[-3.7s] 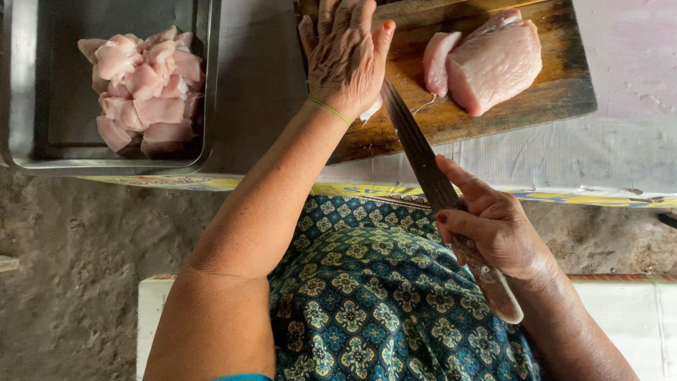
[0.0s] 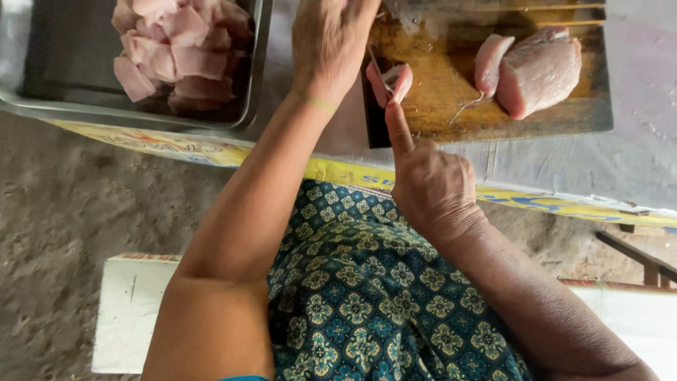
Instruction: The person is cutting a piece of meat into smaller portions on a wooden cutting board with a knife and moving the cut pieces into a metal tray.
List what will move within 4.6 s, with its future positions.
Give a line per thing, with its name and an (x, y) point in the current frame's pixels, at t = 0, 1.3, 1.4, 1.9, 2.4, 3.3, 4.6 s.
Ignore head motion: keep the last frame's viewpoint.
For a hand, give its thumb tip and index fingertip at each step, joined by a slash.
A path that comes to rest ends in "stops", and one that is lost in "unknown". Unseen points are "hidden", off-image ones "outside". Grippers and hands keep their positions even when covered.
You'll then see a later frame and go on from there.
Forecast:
knife with wooden handle: (394, 119) (436, 142) (458, 158) (459, 159) (441, 126) (597, 152) (605, 184)
small piece of raw meat: (388, 83) (411, 102) (423, 111) (443, 96) (82, 28) stops
strip of raw meat: (490, 64) (490, 64) (490, 64) (490, 64) (490, 64) (490, 64) (497, 50)
right hand: (414, 163)/(403, 102) (438, 176)/(442, 116) (454, 183)/(463, 121) (461, 186)/(464, 127) (449, 156)/(448, 94) (591, 172)/(611, 122) (598, 201)/(625, 148)

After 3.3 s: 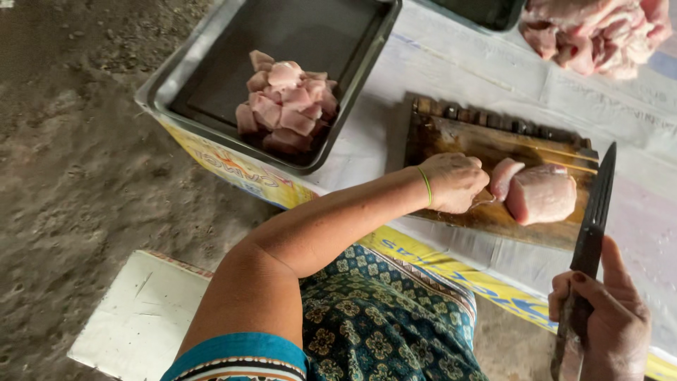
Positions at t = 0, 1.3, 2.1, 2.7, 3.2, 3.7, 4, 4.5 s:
knife with wooden handle: (584, 265) (594, 295) (495, 271) (477, 268) (454, 207) (536, 251) (540, 257) (519, 264)
strip of raw meat: (504, 178) (512, 174) (464, 177) (462, 173) (457, 167) (459, 181) (458, 179) (464, 182)
left hand: (468, 195)/(472, 192) (510, 180)/(502, 171) (450, 180)/(456, 170) (450, 178)/(452, 175) (441, 174)/(460, 163) (456, 171)/(466, 162) (452, 185)/(446, 170) (453, 188)/(469, 170)
right hand: (579, 279)/(594, 243) (588, 308)/(609, 270) (488, 293)/(503, 246) (469, 290)/(483, 241) (452, 231)/(462, 184) (525, 266)/(548, 225) (533, 281)/(552, 239) (516, 284)/(526, 243)

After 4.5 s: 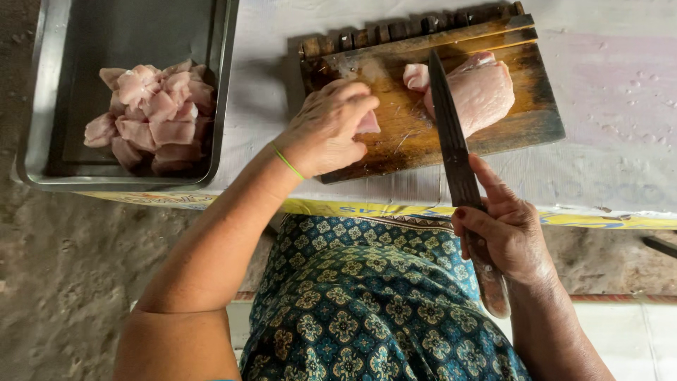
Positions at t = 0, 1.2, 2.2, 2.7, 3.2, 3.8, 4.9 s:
knife with wooden handle: (463, 188) (420, 199) (391, 183) (389, 193) (367, 175) (367, 165) (427, 245)
strip of raw meat: (367, 122) hidden hidden hidden (349, 122) (336, 117) (341, 121)
left hand: (363, 132)/(371, 104) (390, 63)/(369, 38) (390, 65)/(367, 31) unknown
right hand: (462, 213)/(469, 160) (422, 222)/(419, 173) (387, 199)/(393, 151) (384, 210)/(391, 161) (364, 190)/(366, 133) (371, 187)/(363, 130) (427, 273)/(422, 207)

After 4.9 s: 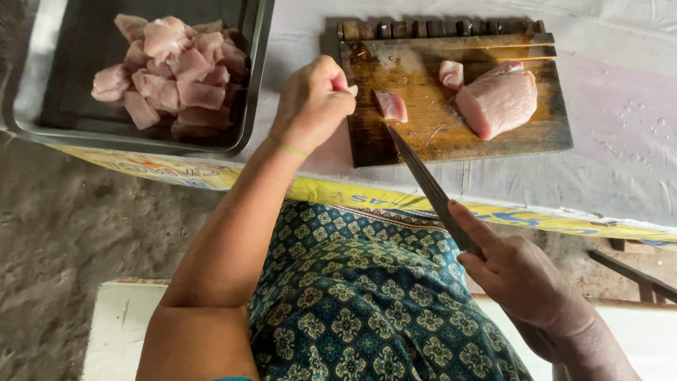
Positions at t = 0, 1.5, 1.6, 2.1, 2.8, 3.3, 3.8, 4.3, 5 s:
knife with wooden handle: (460, 233) (535, 208) (536, 211) (527, 213) (456, 214) (450, 214) (451, 219) (447, 218) (431, 191)
small fatty end piece of meat: (452, 74) (452, 74) (448, 79) (429, 104) (411, 127) (412, 131) stops
left hand: (351, 89)/(347, 83) (420, 105)/(424, 77) (448, 111)/(454, 92) (422, 102)/(429, 98) (440, 68)/(423, 53) (447, 71)/(430, 55) (443, 69)/(426, 47) (446, 69)/(430, 44) (447, 71)/(431, 35)
right hand: (459, 259)/(456, 197) (529, 228)/(550, 178) (532, 233)/(552, 184) (520, 234)/(537, 183) (457, 233)/(461, 187) (451, 235)/(455, 190) (451, 241)/(457, 193) (446, 239)/(453, 192) (429, 206)/(434, 161)

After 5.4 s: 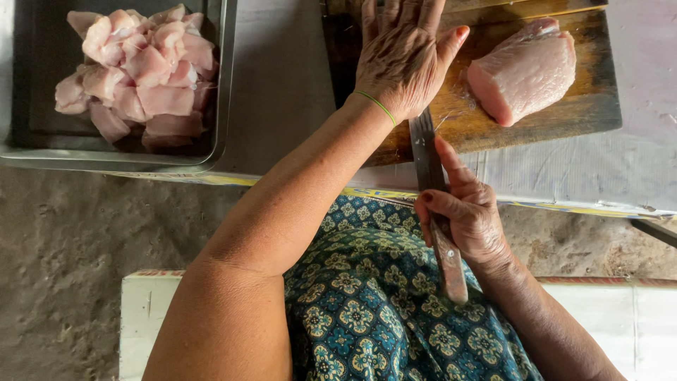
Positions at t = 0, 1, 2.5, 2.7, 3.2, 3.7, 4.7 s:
knife with wooden handle: (429, 175) (409, 162) (641, 150) (664, 147) (653, 132) (659, 133) outside
large chunk of raw meat: (523, 74) (523, 74) (523, 74) (523, 74) (523, 74) (523, 74) (543, 75)
right hand: (428, 195)/(437, 139) (418, 195)/(415, 140) (607, 170)/outside (636, 164)/outside (615, 156)/(672, 123) (627, 149)/outside (640, 171)/outside

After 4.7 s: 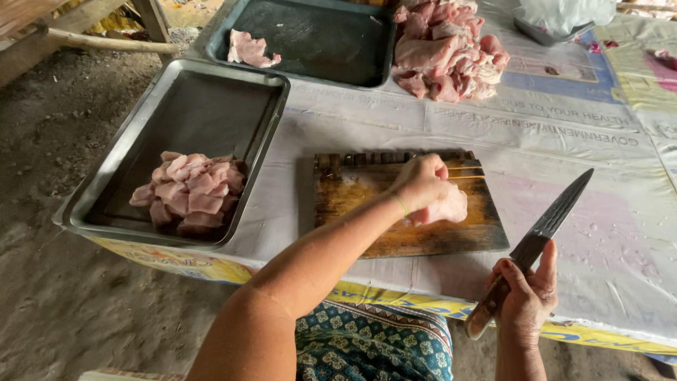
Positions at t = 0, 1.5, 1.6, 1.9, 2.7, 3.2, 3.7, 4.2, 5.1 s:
knife with wooden handle: (529, 250) (409, 251) (410, 252) (404, 250) (401, 250) (406, 257) (404, 256) (404, 266) (378, 231)
large chunk of raw meat: (439, 203) (379, 193) (378, 192) (379, 192) (382, 195) (385, 196) (383, 192) (382, 195) (371, 196)
thick slice of raw meat: hidden hidden hidden hidden (376, 215) (379, 216) (378, 218) (371, 215) (358, 210)
left hand: (443, 192)/(442, 180) (363, 196)/(365, 194) (361, 196)/(365, 193) (359, 198)/(365, 191) (367, 202)/(364, 206) (370, 205)/(368, 202) (377, 225)/(379, 211) (374, 223)/(370, 224) (354, 212)/(348, 212)
right hand: (507, 263)/(547, 235) (414, 276)/(407, 228) (414, 277)/(407, 227) (407, 274)/(406, 222) (404, 269)/(401, 221) (409, 278)/(406, 226) (406, 275)/(403, 223) (412, 291)/(403, 238) (395, 254)/(380, 206)

